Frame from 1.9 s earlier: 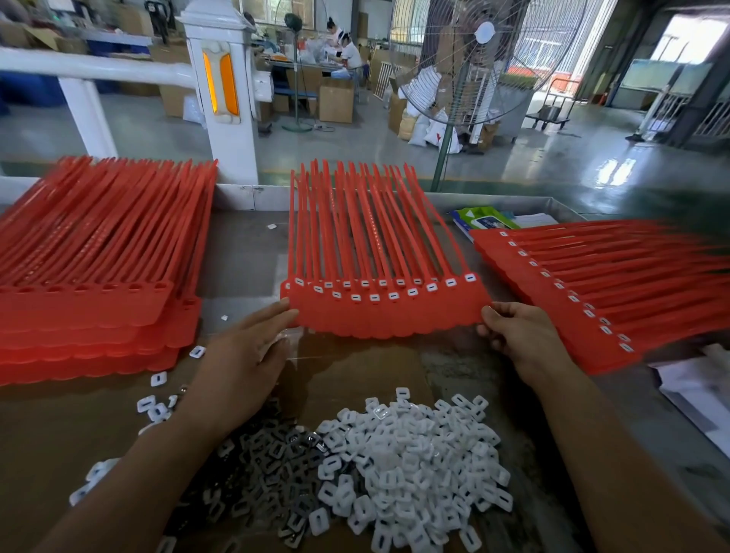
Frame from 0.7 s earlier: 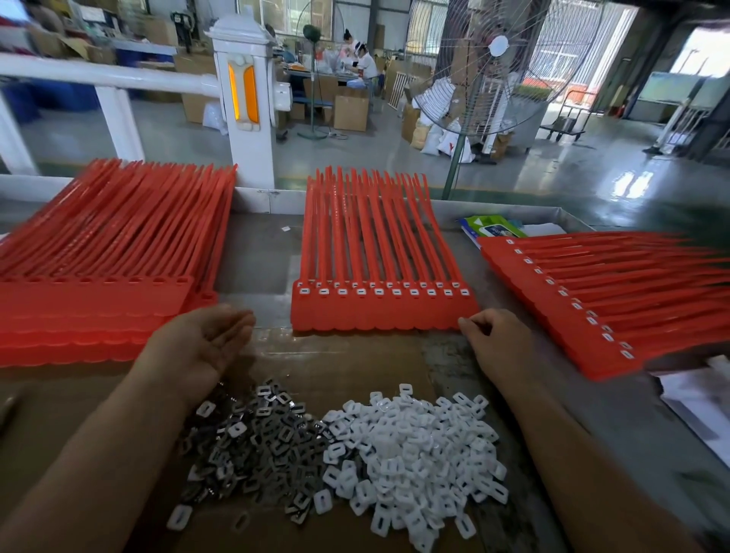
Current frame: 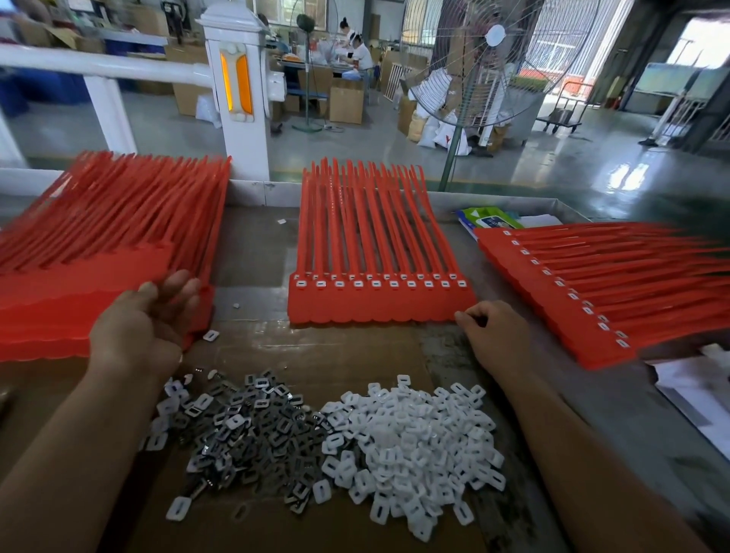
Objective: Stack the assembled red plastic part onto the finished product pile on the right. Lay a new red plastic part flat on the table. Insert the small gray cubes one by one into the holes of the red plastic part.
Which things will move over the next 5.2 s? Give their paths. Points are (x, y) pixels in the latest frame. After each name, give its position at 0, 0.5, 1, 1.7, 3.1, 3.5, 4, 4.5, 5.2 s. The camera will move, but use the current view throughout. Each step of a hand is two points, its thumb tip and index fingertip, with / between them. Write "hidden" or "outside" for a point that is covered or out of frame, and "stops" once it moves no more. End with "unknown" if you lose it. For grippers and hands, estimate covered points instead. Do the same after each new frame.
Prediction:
red seal strip with empty holes: (82, 258) (177, 276) (250, 273) (369, 279) (385, 307) stops
small white plastic insert: hidden hidden hidden hidden hidden hidden (400, 383) (409, 346) (405, 342)
left hand: (156, 284)/(165, 279) (278, 311)/(293, 315) (275, 300)/(303, 302) (278, 319)/(283, 284) (294, 338)/(313, 317) (299, 340)/(316, 319) stops
right hand: (458, 308)/(460, 316) (361, 291)/(367, 311) (348, 270)/(345, 266) (463, 301)/(453, 289) (477, 320)/(487, 305) (425, 322)/(420, 319) (396, 380)/(399, 378) (403, 345)/(410, 343) (402, 341)/(406, 344)

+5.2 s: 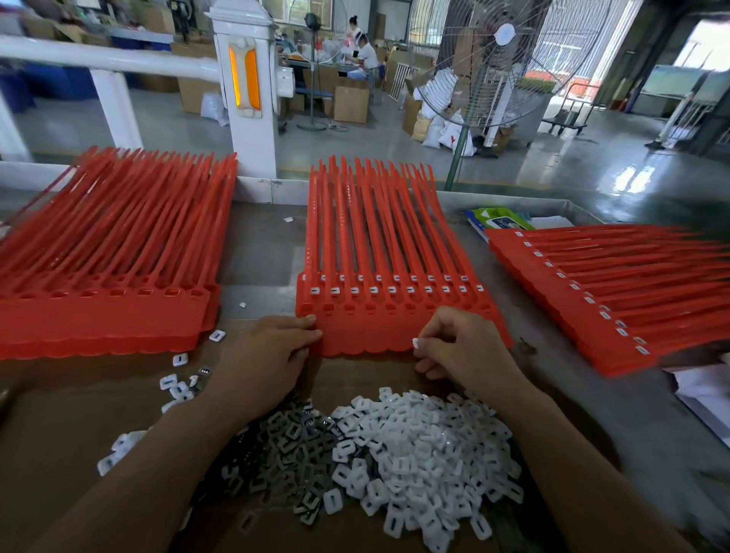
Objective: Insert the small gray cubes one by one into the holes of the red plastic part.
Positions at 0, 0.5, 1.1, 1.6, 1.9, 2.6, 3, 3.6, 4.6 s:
small white plastic insert: (416, 342) (407, 337) (305, 305) (305, 309) (306, 312) (311, 309) (315, 307) (313, 307) hidden
left hand: (305, 341)/(325, 320) (307, 339)/(323, 323) (302, 349)/(319, 332) (307, 342)/(328, 327) (306, 347)/(325, 329) (312, 341)/(326, 323) (313, 340)/(329, 325) (310, 317)/(305, 308) (305, 330)/(316, 311)
right hand: (414, 341)/(419, 344) (402, 339)/(399, 333) (301, 302)/(297, 296) (309, 300)/(299, 305) (311, 300)/(300, 303) (308, 303)/(307, 301) (333, 292)/(317, 289) (313, 305)/(308, 292) (311, 304)/(305, 294)

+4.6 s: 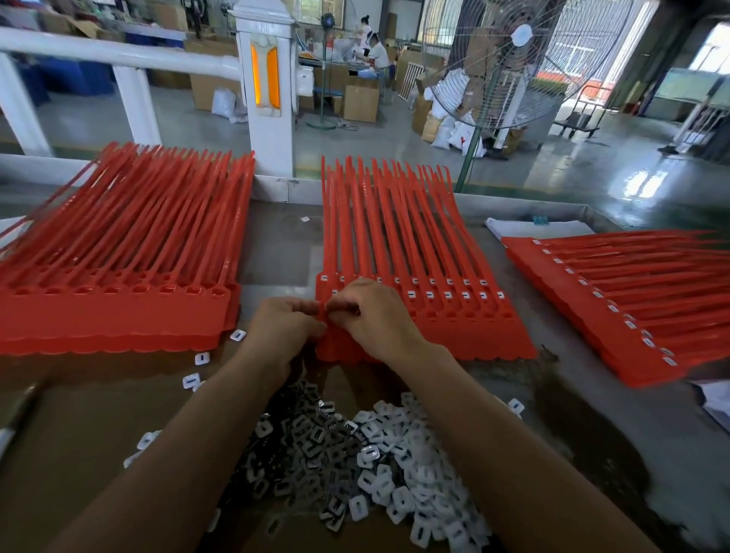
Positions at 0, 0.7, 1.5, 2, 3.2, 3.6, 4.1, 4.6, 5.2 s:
red seal strip with empty holes: (420, 312) (421, 314) (430, 312) (421, 314) (428, 315) (441, 315) (428, 317) (439, 314) (428, 323)
small white plastic insert: hidden (330, 312) (330, 312) (330, 312) (330, 312) (330, 312) (330, 314) (322, 321) (314, 322)
small gray metal clip: hidden (326, 406) (338, 338) (331, 301) (332, 306) (332, 307) (332, 306) (333, 305) (347, 317)
right hand: (328, 309)/(321, 298) (329, 387)/(322, 388) (337, 337)/(329, 336) (334, 298)/(326, 298) (324, 312)/(327, 300) (329, 313)/(326, 307) (328, 303)/(327, 301) (331, 302)/(330, 297) (349, 314)/(337, 311)

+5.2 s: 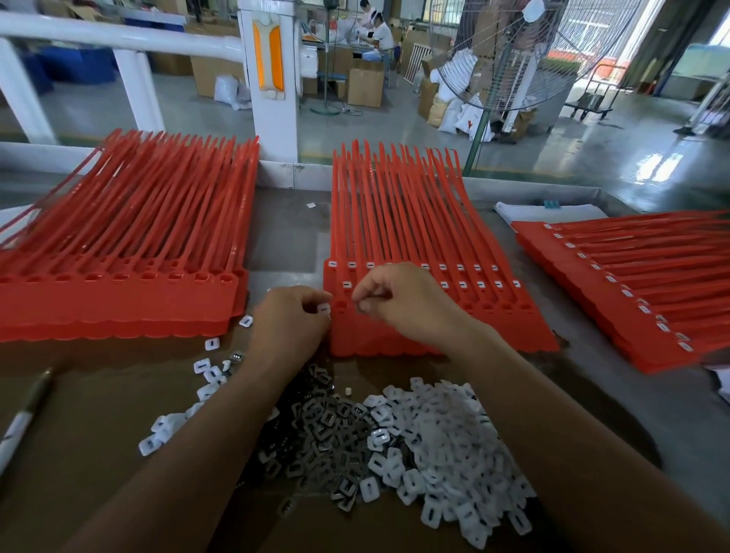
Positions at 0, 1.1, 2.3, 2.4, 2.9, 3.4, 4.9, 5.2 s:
small white plastic insert: (324, 308) (322, 328) (320, 328) (321, 327) (321, 326) hidden hidden hidden
small gray metal clip: (356, 303) (346, 287) (339, 306) stops
small gray metal clip: hidden hidden hidden hidden hidden (341, 378) (367, 293) (362, 304)
left hand: (327, 308)/(335, 294) (341, 324)/(340, 314) (341, 326)/(343, 315) (342, 325)/(342, 314) (342, 324)/(342, 317) (340, 327)/(340, 318) (342, 324)/(340, 313) (341, 323)/(341, 313)
right hand: (358, 301)/(347, 298) (348, 293)/(340, 285) (339, 297)/(335, 293) (342, 296)/(337, 294) (324, 400)/(312, 372) (340, 376)/(334, 374) (369, 284)/(359, 290) (364, 295)/(357, 303)

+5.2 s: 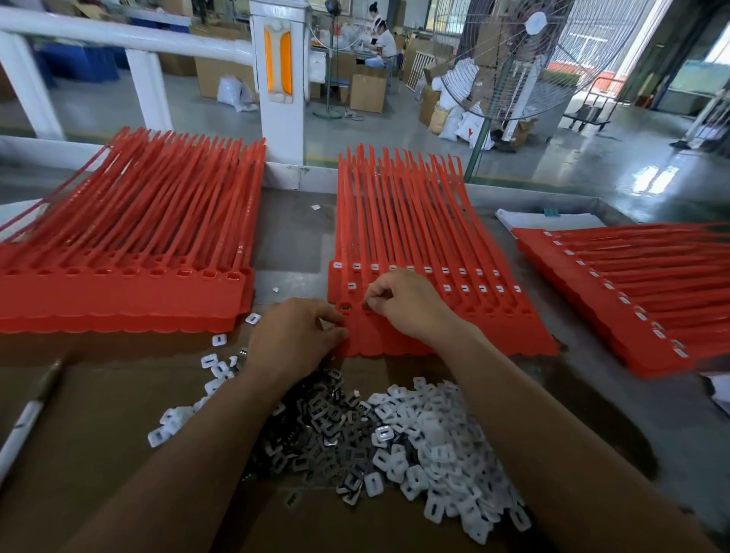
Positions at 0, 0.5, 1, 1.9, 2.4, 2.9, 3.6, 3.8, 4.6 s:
small gray metal clip: hidden hidden hidden (342, 380) (354, 357) (413, 302) (387, 302) stops
right hand: (369, 296)/(361, 304) (363, 302)/(361, 294) (371, 293)/(360, 295) (348, 375)/(333, 373) (357, 354)/(346, 351) (407, 305)/(397, 296) (394, 297)/(382, 300) (394, 296)/(384, 302) (388, 299)/(383, 300)

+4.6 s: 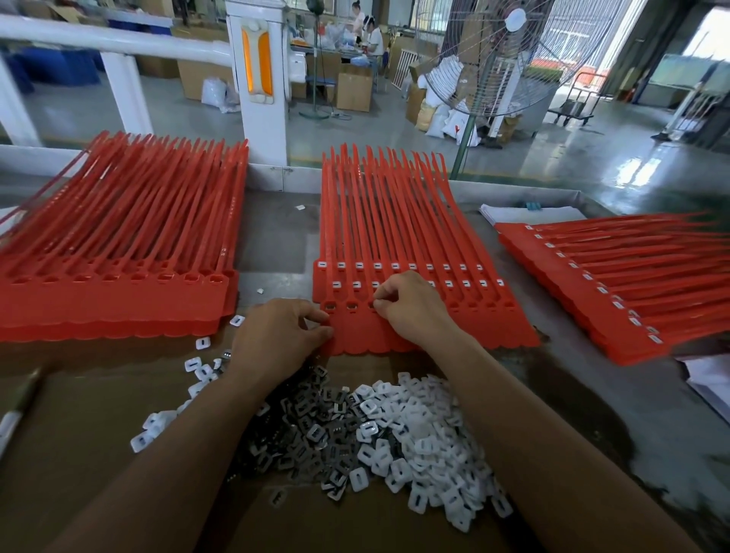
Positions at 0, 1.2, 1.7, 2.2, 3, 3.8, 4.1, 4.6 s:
small gray metal clip: hidden (337, 362) (364, 338) (400, 292) (394, 303) stops
small gray metal clip: hidden hidden hidden hidden hidden hidden (325, 384) (347, 348)
right hand: (373, 297)/(368, 298) (332, 358)/(335, 362) (354, 343)/(351, 333) (403, 289)/(394, 288) (393, 299)/(390, 299) (323, 395)/(310, 377) (327, 379)/(318, 379) (352, 342)/(336, 341)

